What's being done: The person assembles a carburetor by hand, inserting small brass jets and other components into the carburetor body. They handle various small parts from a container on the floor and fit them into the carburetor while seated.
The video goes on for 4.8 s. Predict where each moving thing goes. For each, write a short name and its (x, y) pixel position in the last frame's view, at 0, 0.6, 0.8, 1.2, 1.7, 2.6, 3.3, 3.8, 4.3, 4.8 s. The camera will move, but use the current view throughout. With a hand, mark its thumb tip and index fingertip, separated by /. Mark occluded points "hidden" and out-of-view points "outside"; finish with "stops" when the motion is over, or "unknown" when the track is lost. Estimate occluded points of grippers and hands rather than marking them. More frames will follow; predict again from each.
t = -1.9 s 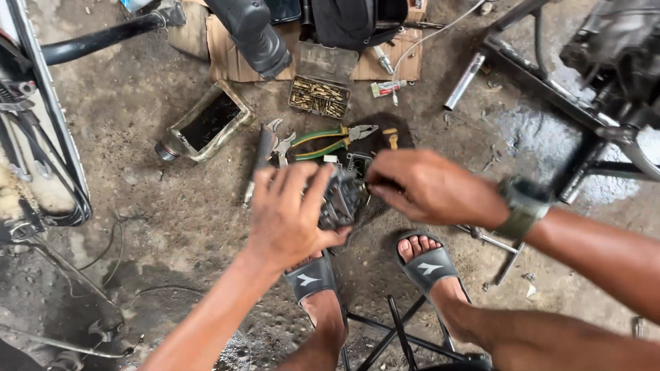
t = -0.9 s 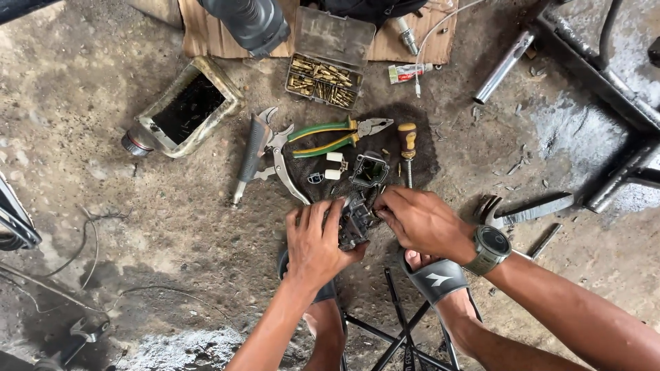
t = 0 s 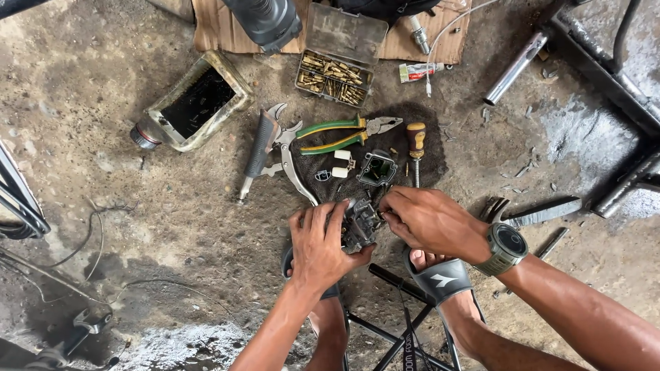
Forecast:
metal carburetor body: (360, 225) (361, 224) (361, 222) (356, 212) (354, 211) (340, 180) stops
slim brass jet: hidden (382, 210) (382, 209) (385, 190) (373, 186) (328, 167) (320, 155) (330, 160) (328, 164) (335, 167)
long brass jet: hidden hidden hidden hidden hidden hidden (352, 87) (353, 150) (348, 156) (348, 162)
left hand: (366, 243)/(346, 202) (368, 243)/(346, 202) (368, 243)/(346, 201) (362, 232)/(342, 193) (371, 233)/(348, 186) (329, 174)/(324, 168) (325, 161)/(314, 154) (336, 167)/(321, 159) (333, 170)/(318, 167) (339, 173)/(327, 168)
right hand: (390, 214)/(393, 217) (389, 216)/(390, 208) (389, 212)/(389, 209) (392, 195)/(391, 190) (381, 188)/(376, 184) (358, 69)/(352, 63) (361, 88)/(361, 84) (360, 152)/(359, 139) (356, 154)/(363, 150) (358, 166)/(370, 153)

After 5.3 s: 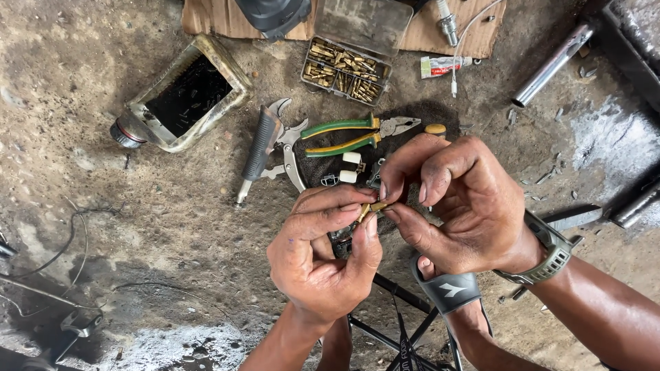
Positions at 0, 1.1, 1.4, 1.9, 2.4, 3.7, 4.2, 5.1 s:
slim brass jet: (364, 212) (328, 186) (329, 184) (325, 185) (330, 192) (325, 190) stops
long brass jet: (378, 206) (344, 182) (346, 180) (342, 181) (347, 188) (343, 185) stops
brass jet: hidden hidden hidden hidden hidden hidden (371, 104) (371, 64)
left hand: (368, 219)/(351, 213) (337, 192)/(318, 192) (336, 190)/(318, 190) (333, 189)/(315, 190) (337, 197)/(318, 195) (334, 194)/(314, 194) stops
right hand: (395, 214)/(435, 194) (384, 68)/(380, 59) (377, 61)/(352, 53) (361, 53)/(354, 52) (392, 119)/(375, 110) (377, 55)/(355, 61) (372, 104)/(371, 96) (384, 60)/(371, 59)

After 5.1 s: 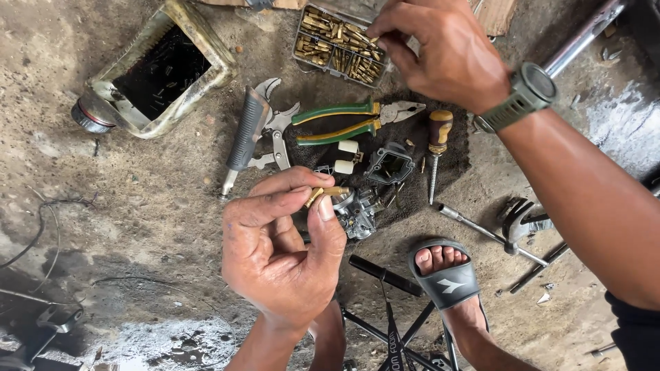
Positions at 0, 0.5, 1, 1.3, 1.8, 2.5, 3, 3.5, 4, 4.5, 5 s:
slim brass jet: (313, 196) (314, 192) (307, 196) (314, 198) (330, 204) (396, 246) (396, 245) (378, 231) (374, 227) (394, 167) (430, 195)
long brass jet: (335, 191) (336, 187) (329, 190) (335, 192) (351, 199) (421, 242) (422, 242) (404, 228) (398, 224) (404, 168) (444, 135)
brass jet: (373, 40) (371, 45) (399, 88) (414, 112) (437, 149) hidden hidden hidden hidden hidden (505, 164)
tiny short brass jet: (409, 143) (409, 143) (409, 143) (409, 143) (417, 138) (517, 223) (507, 228) (455, 157) hidden hidden hidden
left hand: (326, 199)/(299, 202) (324, 196)/(299, 198) (318, 201)/(291, 203) (323, 202)/(299, 203) (341, 210)/(319, 211) (403, 256)/(383, 246) (404, 254)/(383, 246) (386, 237)/(368, 237) (382, 230)/(362, 230) (396, 170)/(390, 163) (437, 162)/(435, 149)
right hand: (389, 36)/(373, 34) (386, 42)/(376, 38) (425, 132)/(420, 135) (418, 139)/(419, 135) (415, 145)/(421, 134) (434, 215)/(438, 210) (434, 216)/(438, 212) (455, 163)/(438, 155) (426, 140)/(431, 127) (472, 129)/(451, 112) (505, 179)/(508, 157)

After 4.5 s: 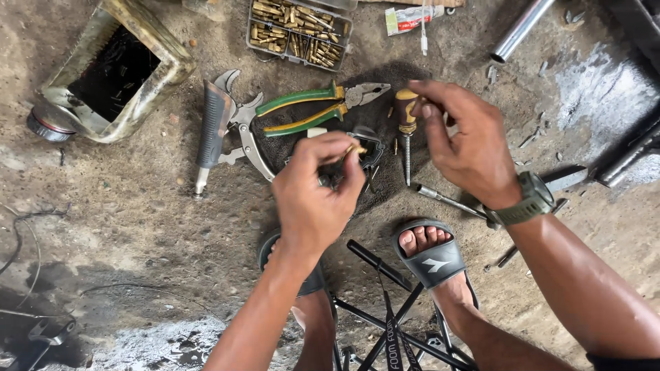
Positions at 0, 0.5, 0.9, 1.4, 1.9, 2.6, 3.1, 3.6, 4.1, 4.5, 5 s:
slim brass jet: (353, 150) (382, 175) (417, 204) (441, 225) (430, 226) (409, 235) (415, 250) (429, 267) (414, 258) (410, 252) (408, 252)
long brass jet: (361, 150) (401, 113) (408, 119) stops
brass jet: hidden (458, 138) (473, 180) hidden hidden (461, 225) (450, 235) (445, 246) (455, 256) (448, 249) (439, 240)
left hand: (355, 153)/(347, 146) (398, 142)/(394, 129) (424, 211)/(408, 200) (443, 235)/(438, 219) (432, 241)/(429, 214) (411, 252)/(401, 226) (416, 268)/(408, 243) (428, 277)/(422, 257) (415, 270)/(408, 250) (410, 265)/(403, 244) (410, 262)/(402, 244)
right hand: (433, 106)/(411, 91) (459, 153)/(460, 130) (469, 198)/(483, 166) (477, 216)/(473, 201) (479, 210)/(451, 213) (462, 243)/(434, 214) (446, 262)/(446, 219) (431, 279)/(441, 219) (436, 282)/(435, 234) (440, 266)/(428, 224) (447, 244)/(443, 233)

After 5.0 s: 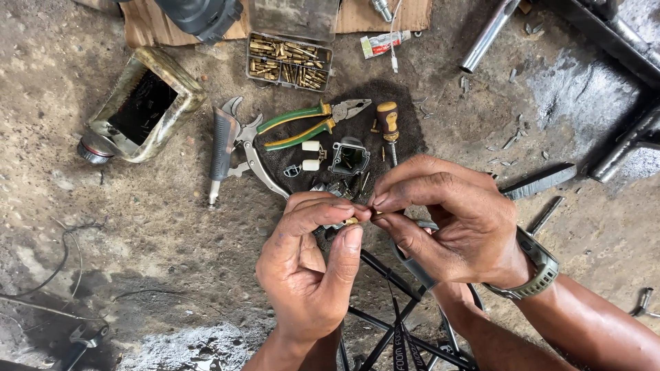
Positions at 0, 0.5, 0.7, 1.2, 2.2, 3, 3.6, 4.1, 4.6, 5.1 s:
clear plastic box of brass jets: (289, 63) (289, 63) (289, 63) (289, 63) (289, 63) (289, 63) (278, 53) (279, 56) (274, 56) (264, 52)
slim brass jet: (350, 222) (351, 220) (355, 225) (367, 238) hidden hidden (275, 231) (276, 236) (276, 241) (266, 247)
brass jet: (376, 212) (373, 209) (379, 210) (391, 217) hidden hidden hidden hidden hidden hidden
left hand: (352, 230)/(345, 216) (355, 227)/(341, 218) (356, 233)/(345, 224) (373, 240)/(362, 232) (332, 328)/(359, 321) (312, 217)/(313, 211) (274, 229)/(274, 229) (265, 237)/(276, 235) (265, 246)/(276, 242) (258, 255)/(268, 250)
right hand: (382, 215)/(380, 206) (382, 212)/(372, 200) (393, 213)/(377, 203) (395, 221)/(384, 207) (543, 230)/(500, 237) (326, 224)/(313, 224) (312, 86)/(286, 74) (308, 82)/(305, 69) (294, 87)/(292, 70) (285, 73)/(288, 66)

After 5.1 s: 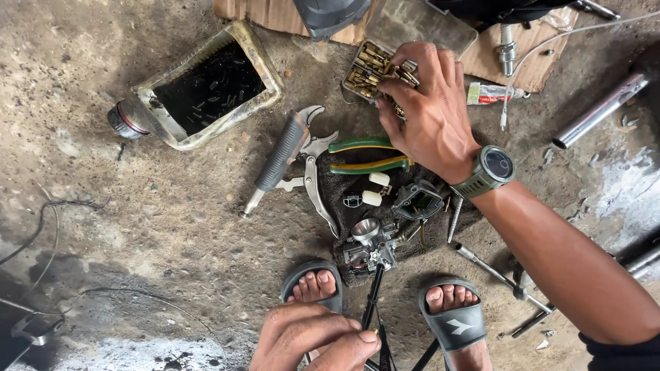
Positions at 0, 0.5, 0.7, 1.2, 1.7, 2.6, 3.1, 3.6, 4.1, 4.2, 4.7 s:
slim brass jet: (375, 332) (370, 332) (370, 334) (367, 336) (364, 339) (363, 348) (365, 352) (369, 355) stops
brass jet: hidden hidden hidden hidden hidden hidden (404, 178) (407, 195) (403, 194) (404, 194) (415, 203)
left hand: (370, 344)/(375, 334) (360, 337)/(367, 335) (360, 340)/(368, 338) (355, 341)/(365, 340) (355, 343)/(363, 341) (356, 353)/(363, 352) (364, 351)/(363, 359) (364, 357)/(365, 360) (368, 356)/(370, 363) stops
right hand: (381, 100)/(388, 94) (370, 102)/(381, 101) (372, 102)/(377, 93) (370, 103)/(375, 93) (374, 104)/(376, 95) (378, 101)/(382, 95) (395, 188)/(408, 170) (400, 201)/(408, 191) (419, 201)/(412, 180) (422, 202)/(413, 182) (432, 209)/(426, 190)

